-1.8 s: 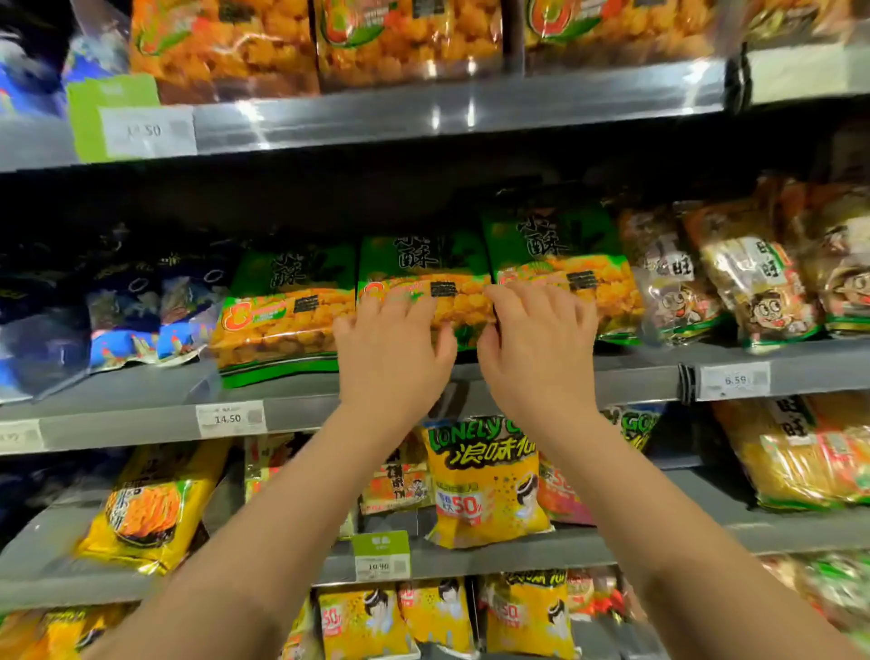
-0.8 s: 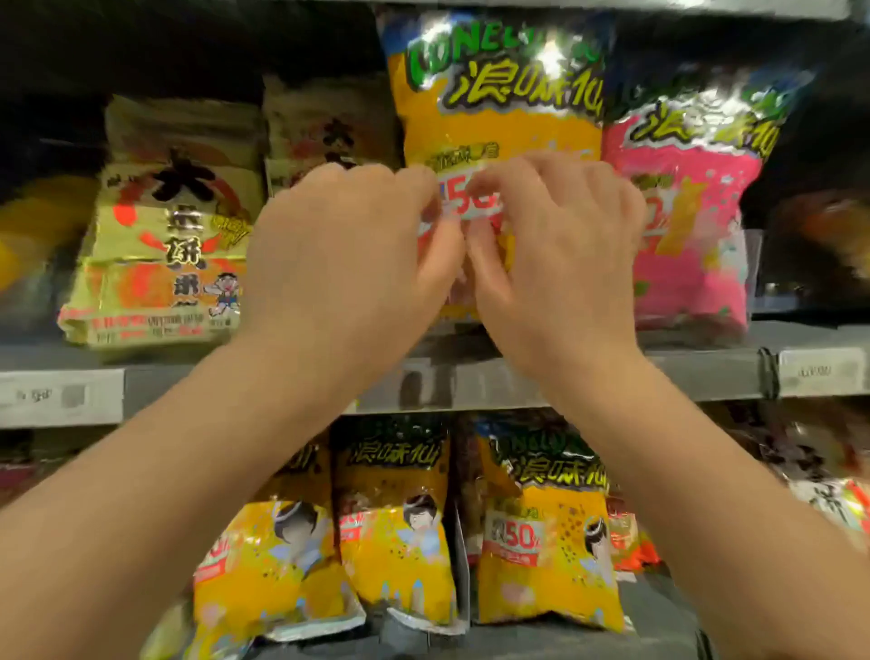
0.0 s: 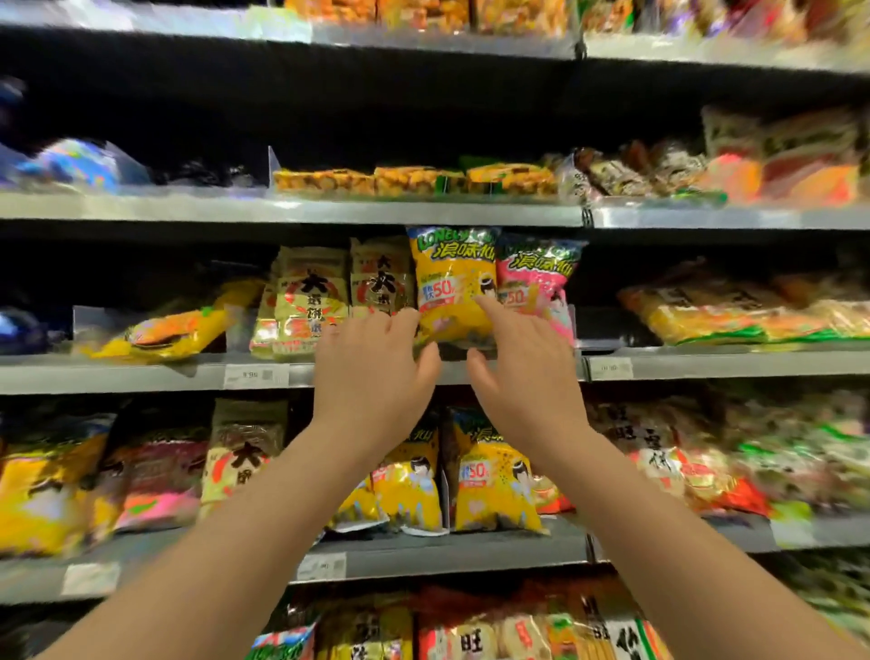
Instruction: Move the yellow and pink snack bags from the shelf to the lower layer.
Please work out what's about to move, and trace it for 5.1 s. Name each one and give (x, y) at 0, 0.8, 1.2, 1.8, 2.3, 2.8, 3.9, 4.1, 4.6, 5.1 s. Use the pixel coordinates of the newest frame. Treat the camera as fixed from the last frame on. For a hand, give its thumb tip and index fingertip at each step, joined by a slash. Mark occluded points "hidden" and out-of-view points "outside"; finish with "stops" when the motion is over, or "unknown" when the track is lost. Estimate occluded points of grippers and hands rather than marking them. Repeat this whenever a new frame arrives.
yellow Lonely God snack bag: (455, 284) (455, 284) (452, 285) (460, 293) (450, 294) (430, 292) (421, 296) (417, 298) (393, 330) (251, 474)
pink Lonely God snack bag: (538, 286) (538, 286) (538, 286) (532, 293) (522, 292) (505, 289) (505, 296) (502, 298) (503, 313) (390, 437)
left hand: (432, 336)/(413, 321) (464, 343)/(423, 291) (447, 306)/(411, 289) (463, 314)/(417, 296) (449, 314)/(407, 293) (426, 306)/(388, 286) (418, 312)/(380, 293) (417, 316)/(376, 297) (388, 358)/(342, 335) (220, 531)/(176, 484)
right hand: (471, 345)/(476, 289) (466, 340)/(492, 317) (476, 318)/(487, 303) (528, 325)/(543, 306) (516, 309)/(544, 320) (504, 296)/(513, 324) (497, 310)/(529, 309) (487, 321)/(526, 310) (482, 346)/(525, 331) (360, 498)/(422, 461)

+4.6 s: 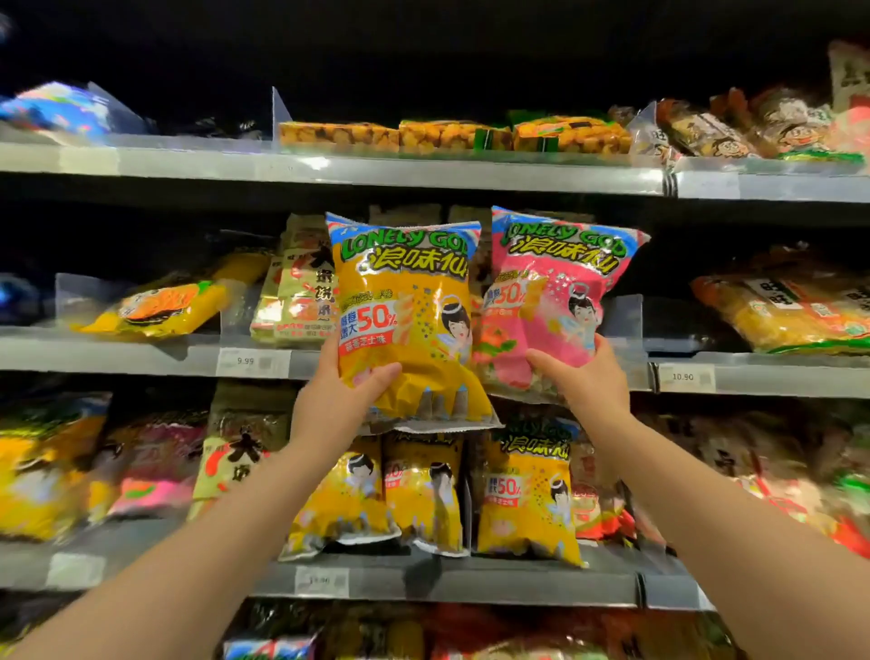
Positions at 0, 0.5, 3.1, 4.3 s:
yellow Lonely God snack bag: (408, 324) (216, 502) hidden hidden
pink Lonely God snack bag: (551, 306) (401, 458) hidden hidden
left hand: (398, 360)/(343, 326) (168, 579)/(122, 508) unknown
right hand: (523, 350)/(578, 331) (352, 544)/(437, 492) unknown

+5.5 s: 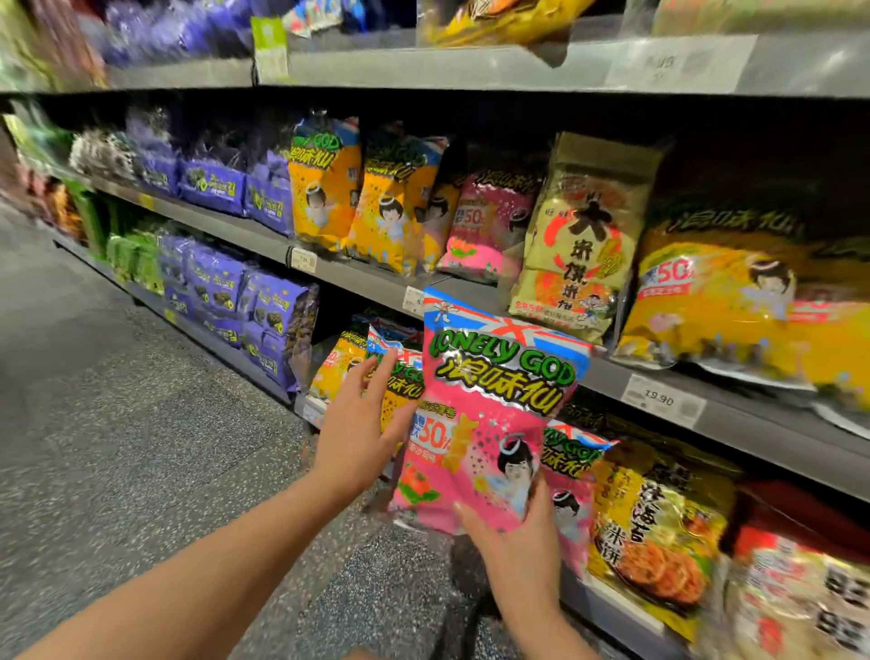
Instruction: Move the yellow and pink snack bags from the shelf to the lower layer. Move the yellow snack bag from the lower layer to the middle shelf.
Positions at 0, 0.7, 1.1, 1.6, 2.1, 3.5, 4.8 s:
pink Lonely God snack bag: (483, 419) (461, 211) (471, 214) (457, 268) stops
beige rice cracker pack: (466, 399) (466, 399) (466, 399) (466, 399) (466, 399) (470, 391) (457, 429)
left hand: (415, 401)/(390, 345) (429, 296)/(409, 245) (465, 288)/(462, 257) (465, 298)/(458, 268) (460, 378)/(440, 348) (458, 448)/(454, 415) (410, 435)/(359, 398)
right hand: (442, 507)/(514, 456) (439, 258)/(502, 248) (468, 279)/(480, 241) (478, 340)/(476, 314) (466, 398)/(500, 380) (454, 432)/(494, 416) (450, 454)/(477, 462)

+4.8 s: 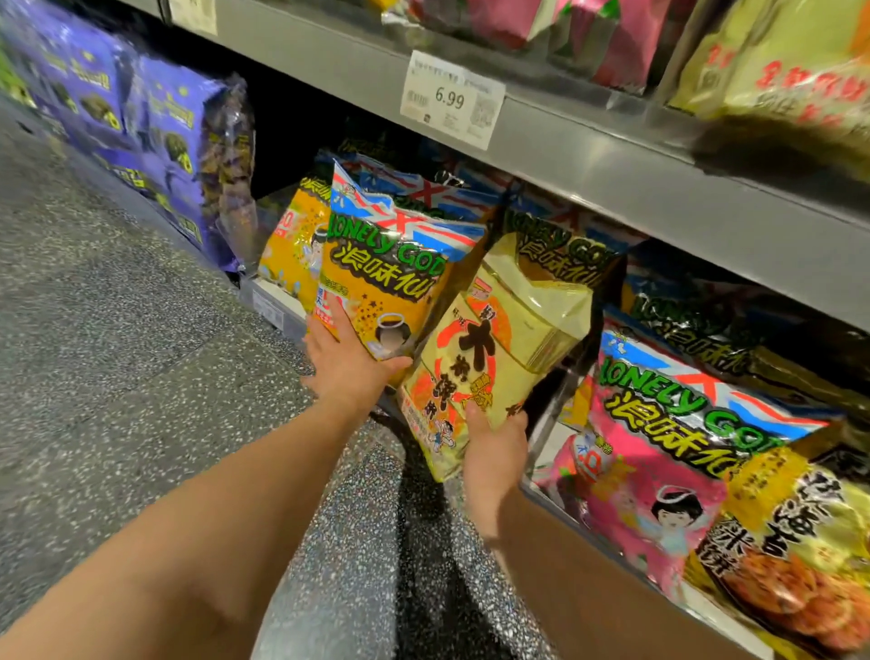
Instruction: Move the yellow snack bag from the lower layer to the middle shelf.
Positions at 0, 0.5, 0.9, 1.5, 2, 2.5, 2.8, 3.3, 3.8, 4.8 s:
yellow Lonely God snack bag: (381, 283) (351, 281) (309, 390) (690, 480) (556, 326) (540, 337) (541, 353) (527, 342) (526, 345) (517, 323)
beige rice cracker pack: (489, 357) (482, 366) (545, 525) outside (829, 548) (781, 528) (763, 525) (775, 526) (777, 542) (717, 501)
left hand: (410, 355)/(326, 294) (392, 351)/(309, 294) (378, 393)/(286, 330) (537, 411)/(448, 340) (526, 350)/(464, 304) (520, 385)/(468, 329) (513, 396)/(468, 335) (508, 390)/(460, 338) (506, 412)/(444, 353) (516, 403)/(457, 368)
right hand: (477, 400)/(515, 406) (482, 404)/(530, 410) (496, 454)/(537, 443) (759, 535)/(770, 506) (691, 534)/(687, 513) (670, 519)/(681, 492) (671, 527)/(679, 494) (653, 518)/(655, 519) (649, 521)/(652, 501) (632, 502)/(628, 505)

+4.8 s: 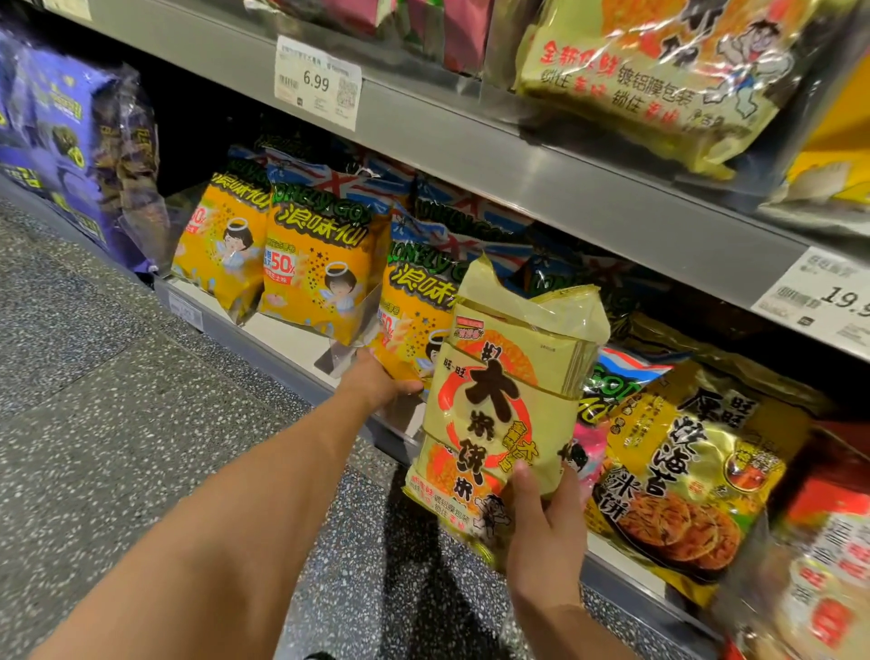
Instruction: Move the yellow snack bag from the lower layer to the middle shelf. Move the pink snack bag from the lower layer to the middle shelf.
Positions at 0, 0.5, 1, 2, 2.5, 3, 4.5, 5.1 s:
yellow Lonely God snack bag: (421, 302) (424, 297) (425, 286) (444, 299) stops
beige rice cracker pack: (500, 406) (510, 399) (515, 401) (718, 596) hidden hidden hidden hidden
left hand: (433, 383)/(381, 356) (430, 374)/(425, 315) (442, 347)/(402, 293) (533, 480)/(533, 468) unknown
right hand: (520, 454)/(517, 459) (522, 446)/(522, 461) (531, 455)/(530, 474) outside unknown

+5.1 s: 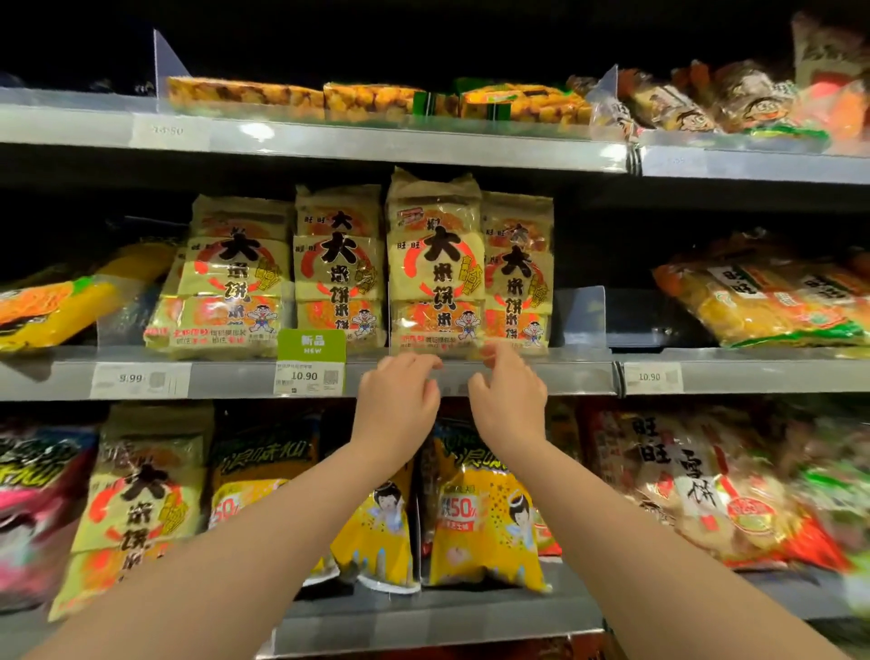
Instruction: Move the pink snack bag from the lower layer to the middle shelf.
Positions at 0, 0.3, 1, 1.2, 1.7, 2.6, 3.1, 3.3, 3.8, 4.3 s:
yellow Lonely God snack bag: (483, 510) (483, 510) (482, 493) (492, 478) (431, 510) outside outside outside outside outside
left hand: (431, 369)/(439, 353) (452, 466)/(446, 441) (486, 561)/(436, 500) (499, 547)/(450, 488) (427, 633)/(362, 544) outside outside outside outside outside
right hand: (482, 368)/(482, 345) (507, 469)/(520, 446) (484, 539)/(517, 505) (495, 519)/(539, 485) (420, 591)/(479, 535) outside outside outside outside outside

